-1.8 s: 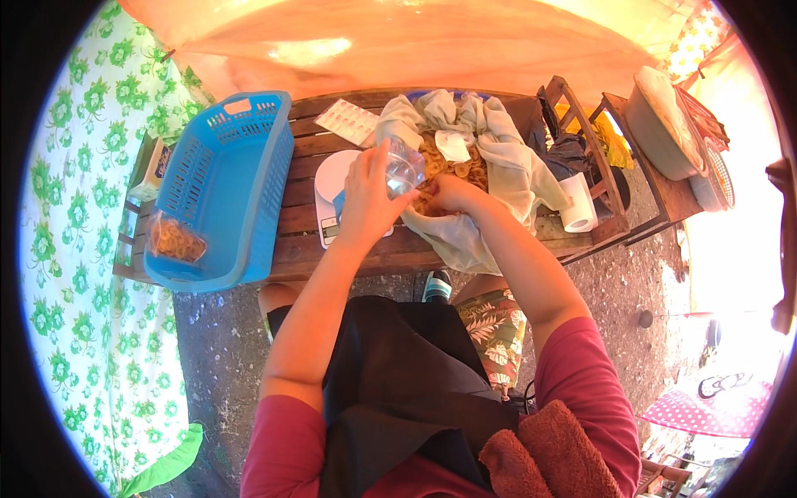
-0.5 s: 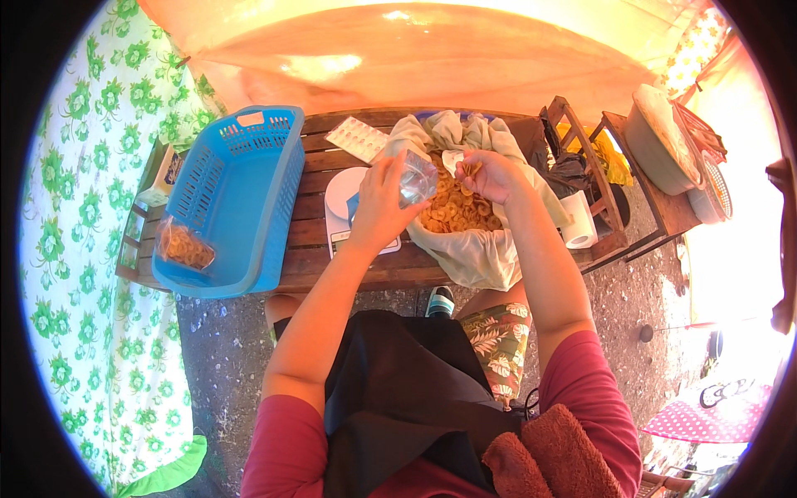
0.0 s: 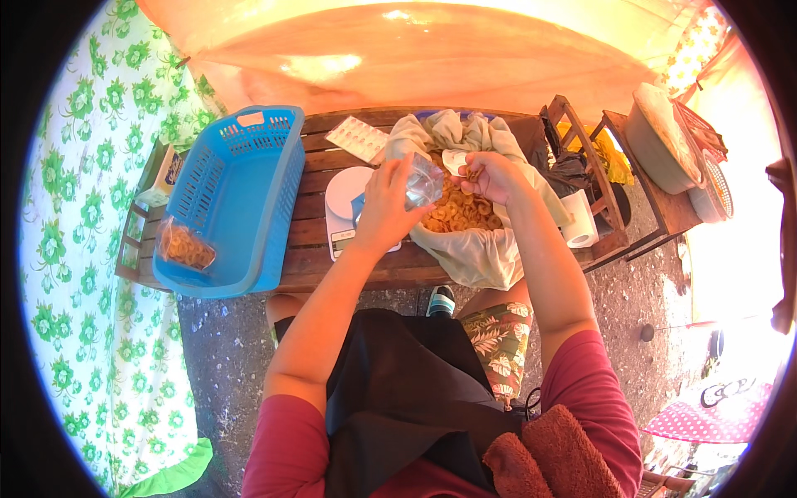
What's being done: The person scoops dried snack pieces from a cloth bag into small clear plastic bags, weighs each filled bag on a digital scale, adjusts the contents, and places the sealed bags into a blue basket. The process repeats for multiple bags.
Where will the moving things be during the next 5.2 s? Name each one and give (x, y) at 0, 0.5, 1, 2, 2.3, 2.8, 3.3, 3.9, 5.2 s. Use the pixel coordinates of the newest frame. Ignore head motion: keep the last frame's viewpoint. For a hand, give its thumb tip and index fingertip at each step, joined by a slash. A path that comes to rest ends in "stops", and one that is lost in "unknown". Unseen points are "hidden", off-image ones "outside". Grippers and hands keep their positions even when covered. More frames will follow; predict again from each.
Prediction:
clear plastic snack pouch: (421, 186) (426, 185) (427, 185) (425, 189) (420, 189) (401, 174) (410, 185) (399, 180) (400, 183)
handful of dried snack chips: (468, 176) (465, 174) (464, 180) (453, 163) hidden hidden hidden hidden hidden
left hand: (428, 209)/(411, 153) (433, 212)/(416, 156) (433, 210)/(417, 155) (430, 213)/(415, 159) (430, 207)/(408, 154) (414, 195)/(384, 147) (418, 208)/(397, 157) (410, 202)/(383, 152) (413, 206)/(386, 153)
right hand: (468, 164)/(468, 161) (471, 167)/(464, 158) (472, 169)/(463, 168) (457, 167)/(451, 166) (419, 164)/(416, 155) (445, 192)/(448, 186) (441, 158)/(444, 164) (457, 226)/(445, 207) (438, 182)/(432, 175)

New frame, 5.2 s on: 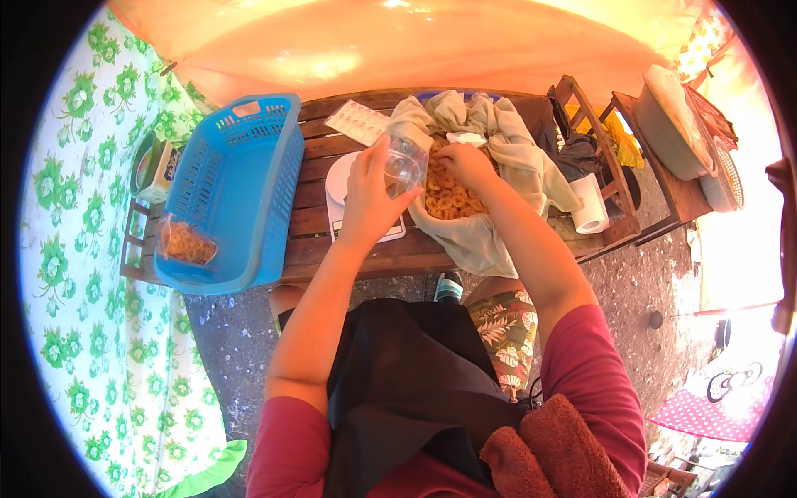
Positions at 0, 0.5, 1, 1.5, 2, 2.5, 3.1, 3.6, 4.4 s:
clear plastic snack pouch: (402, 168) (409, 168) (413, 168) (422, 166) (401, 162) (423, 177) (407, 165) (407, 174) hidden
left hand: (416, 192)/(386, 138) (424, 193)/(394, 139) (426, 193)/(399, 139) (433, 188)/(408, 135) (416, 182)/(384, 131) (430, 200)/(411, 146) (420, 190)/(391, 137) (420, 197)/(392, 145) unknown
right hand: (443, 165)/(437, 158) (457, 145)/(451, 143) (462, 157)/(453, 147) (443, 139)/(427, 115) (445, 191)/(435, 180) (468, 155)/(459, 156) (455, 191)/(459, 173) (459, 190)/(456, 183) (475, 161)/(461, 158)

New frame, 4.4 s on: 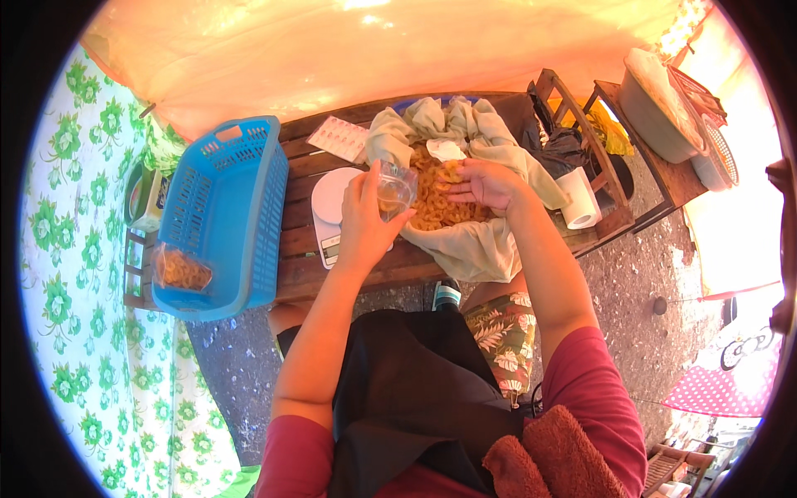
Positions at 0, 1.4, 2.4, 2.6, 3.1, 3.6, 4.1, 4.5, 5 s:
clear plastic snack pouch: hidden (388, 178) (406, 183) (406, 184) (386, 184) (394, 184) (419, 166) (411, 159) (400, 160)
handful of dried snack chips: hidden hidden hidden hidden (466, 192) (462, 184) (430, 147) hidden hidden
right hand: (458, 167)/(443, 166) (465, 170)/(463, 164) (468, 209)/(485, 200) (456, 225)/(475, 206) (454, 181)/(446, 172) (463, 168)/(451, 166) (426, 139)/(412, 133) (448, 126)/(435, 120) (424, 217)/(445, 198)

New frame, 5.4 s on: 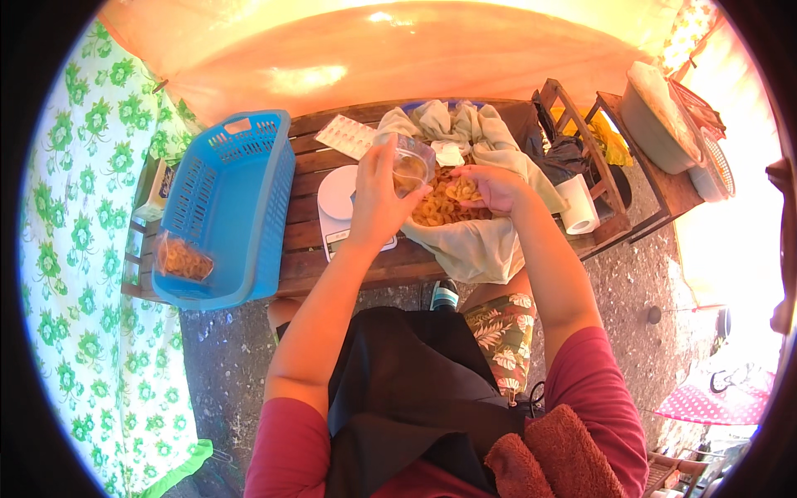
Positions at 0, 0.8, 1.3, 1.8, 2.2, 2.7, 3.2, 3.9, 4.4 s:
clear plastic snack pouch: (410, 168) (425, 158) (400, 149) (407, 165) (415, 177) stops
handful of dried snack chips: (463, 189) (438, 118) hidden hidden hidden hidden hidden hidden hidden
handful of dried snack chips: hidden hidden hidden hidden (460, 181) (464, 168) (413, 150) hidden hidden
left hand: (425, 189)/(394, 136) (440, 179)/(409, 126) (422, 171)/(380, 119) (422, 186)/(389, 133) (425, 201)/(405, 147) unknown
right hand: (463, 174)/(455, 173) (443, 138)/(425, 111) (455, 188)/(465, 188) (441, 204)/(442, 191) (463, 172)/(450, 167) (465, 166)/(452, 166) (421, 154)/(419, 148) (432, 210)/(447, 186) (457, 178)/(454, 174)

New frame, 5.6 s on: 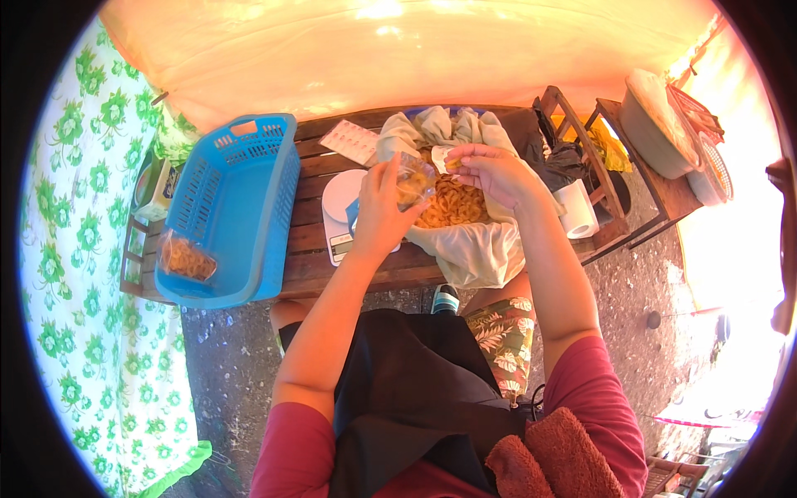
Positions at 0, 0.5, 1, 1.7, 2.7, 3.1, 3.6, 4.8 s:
clear plastic snack pouch: (413, 182) (417, 182) (402, 178) (416, 185) (391, 174) (394, 179) (395, 186) (406, 188)
handful of dried snack chips: (453, 163) (423, 165) hidden hidden hidden hidden hidden hidden
left hand: (422, 206)/(396, 154) (424, 206)/(402, 154) (419, 198)/(384, 148) (422, 208)/(398, 156) (407, 196)/(372, 150) (410, 199)/(376, 152) (412, 205)/(378, 157) (419, 208)/(387, 156)
right hand: (464, 157)/(450, 151) (433, 156)/(429, 151) (433, 216)/(453, 217) (463, 178)/(455, 180) (456, 213)/(471, 211) (443, 210)/(445, 205) (427, 195)/(434, 178) (463, 153)/(455, 141)

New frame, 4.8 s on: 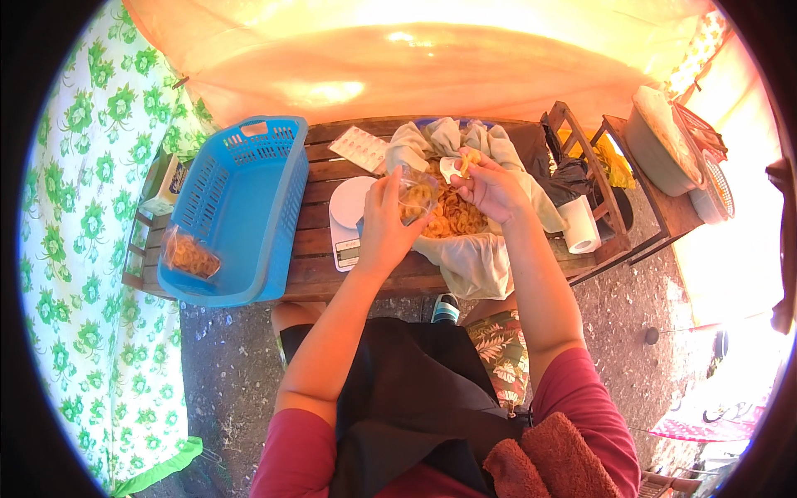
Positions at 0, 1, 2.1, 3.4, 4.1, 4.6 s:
clear plastic snack pouch: (415, 197) (423, 196) (421, 192) (399, 176) (381, 181) (370, 180)
left hand: (426, 218)/(398, 165) (430, 219)/(408, 167) (430, 214)/(405, 162) (425, 198)/(380, 152) (358, 209)/(381, 214) (350, 212)/(366, 213)
right hand: (472, 165)/(464, 153) (460, 179)/(458, 166) (476, 175)/(473, 172) (407, 187)/(407, 182) (387, 158)/(387, 154) (379, 150)/(379, 147)

